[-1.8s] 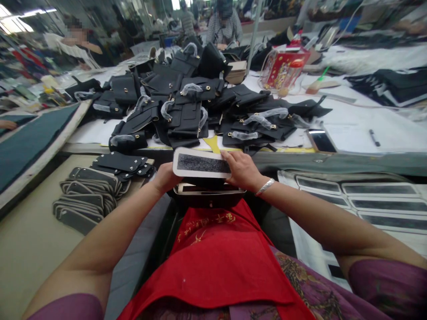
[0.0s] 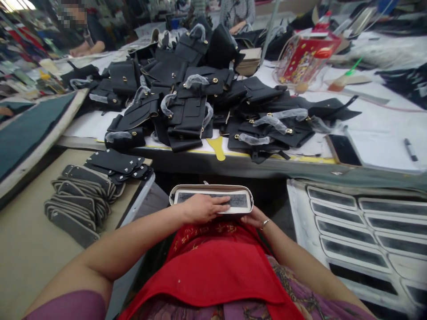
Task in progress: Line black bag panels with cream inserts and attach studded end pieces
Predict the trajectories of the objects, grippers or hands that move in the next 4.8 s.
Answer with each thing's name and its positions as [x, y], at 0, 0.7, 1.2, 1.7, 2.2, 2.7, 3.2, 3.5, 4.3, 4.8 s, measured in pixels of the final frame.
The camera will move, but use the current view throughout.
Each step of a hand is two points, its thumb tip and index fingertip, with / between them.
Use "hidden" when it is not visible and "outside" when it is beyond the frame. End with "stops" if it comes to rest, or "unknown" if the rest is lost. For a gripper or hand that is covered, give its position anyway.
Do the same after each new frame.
left hand: [216, 215]/[229, 208] [223, 212]/[232, 208] [172, 193]/[170, 198] [176, 196]/[175, 203] [177, 194]/[173, 203] [174, 188]/[174, 200] [172, 196]/[170, 202] [174, 196]/[171, 202] [178, 195]/[169, 201] [180, 197]/[170, 203]

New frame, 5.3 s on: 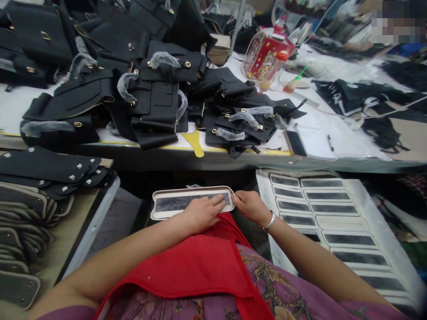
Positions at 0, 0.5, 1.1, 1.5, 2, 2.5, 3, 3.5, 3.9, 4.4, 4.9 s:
black bag body with cream rim: [191, 207] [191, 205] [195, 206] [193, 205] [192, 208] [195, 210] [197, 208] [194, 208] [193, 209] [195, 207] [196, 217]
left hand: [219, 220]/[227, 203] [218, 223]/[224, 202] [148, 196]/[142, 202] [158, 203]/[152, 208] [188, 196]/[190, 185] [199, 193]/[205, 193] [195, 199]/[204, 192] [178, 200]/[188, 196] [162, 202]/[174, 199] [155, 204]/[163, 198] [181, 210]/[182, 202]
right hand: [231, 195]/[237, 206] [232, 192]/[235, 199] [224, 197]/[234, 207] [223, 197]/[233, 207] [222, 189]/[221, 183] [221, 191]/[218, 191] [214, 192]/[219, 190] [197, 197]/[202, 190] [177, 198]/[183, 192] [167, 197]/[170, 192] [212, 194]/[214, 192]

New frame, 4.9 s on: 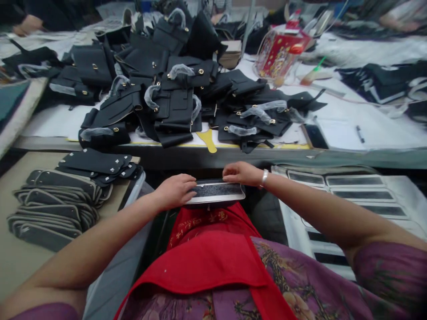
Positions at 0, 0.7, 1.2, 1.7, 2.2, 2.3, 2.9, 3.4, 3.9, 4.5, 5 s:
cream insert panel with dark strip: [211, 191] [207, 193] [208, 191] [207, 186] [207, 187] [206, 185] [204, 182] [204, 181] [206, 182] [210, 188] [208, 190]
black bag body with cream rim: [211, 201] [207, 200] [208, 196] [207, 186] [207, 188] [207, 187] [204, 183] [204, 183] [206, 184] [211, 195] [208, 195]
yellow plastic scraper: [208, 140] [208, 140] [208, 140] [208, 140] [208, 140] [208, 140] [208, 140] [208, 140] [208, 140] [228, 153] [248, 167]
left hand: [197, 194]/[198, 188] [225, 200]/[222, 202] [221, 197]/[217, 197] [218, 190]/[216, 193] [206, 193]/[205, 196] [205, 192]/[205, 195] [186, 189]/[184, 191] [175, 188]/[174, 189] [170, 193]/[174, 192] [196, 198]/[195, 179] [236, 203]/[236, 177]
right hand: [225, 182]/[227, 180] [236, 198]/[237, 200] [235, 197]/[234, 207] [222, 193]/[215, 202] [214, 194]/[209, 203] [212, 194]/[207, 203] [197, 190]/[191, 200] [183, 192]/[178, 201] [175, 192]/[167, 205] unknown

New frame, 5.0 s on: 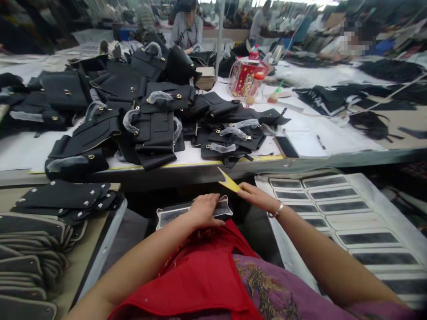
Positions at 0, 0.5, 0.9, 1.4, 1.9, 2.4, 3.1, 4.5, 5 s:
cream insert panel with dark strip: [193, 213] [196, 211] [202, 213] [202, 215] [202, 219] [201, 219] [195, 217] stops
black bag body with cream rim: [194, 220] [201, 222] [204, 222] [203, 224] [204, 229] [202, 227] [197, 225] [196, 222] [196, 220]
yellow plastic scraper: [231, 183] [230, 202] [235, 202] [234, 205] [235, 205] [231, 203] [243, 194] [227, 220] [230, 218]
left hand: [223, 225]/[220, 196] [232, 208]/[223, 199] [223, 179]/[227, 196] [225, 193]/[224, 200] [222, 199]/[220, 208] [215, 202]/[213, 208] [224, 233]/[214, 199] [229, 219]/[224, 195] [228, 217]/[224, 194]
right hand: [235, 191]/[236, 194] [227, 188]/[229, 197] [224, 185]/[228, 193] [220, 190]/[225, 197] [217, 195]/[224, 201] [210, 197]/[217, 201] [229, 188]/[234, 191] [223, 204]/[219, 211] unknown

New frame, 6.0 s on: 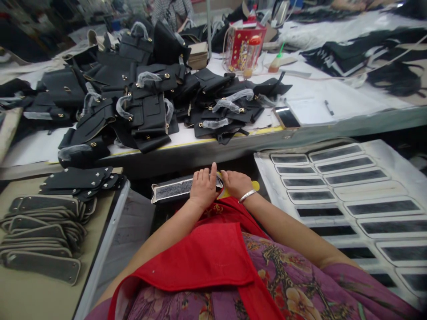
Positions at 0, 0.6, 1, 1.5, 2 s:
left hand: [219, 186]/[214, 163] [211, 180]/[214, 163] [211, 185]/[214, 166] [210, 193]/[215, 176] [216, 188]/[216, 186]

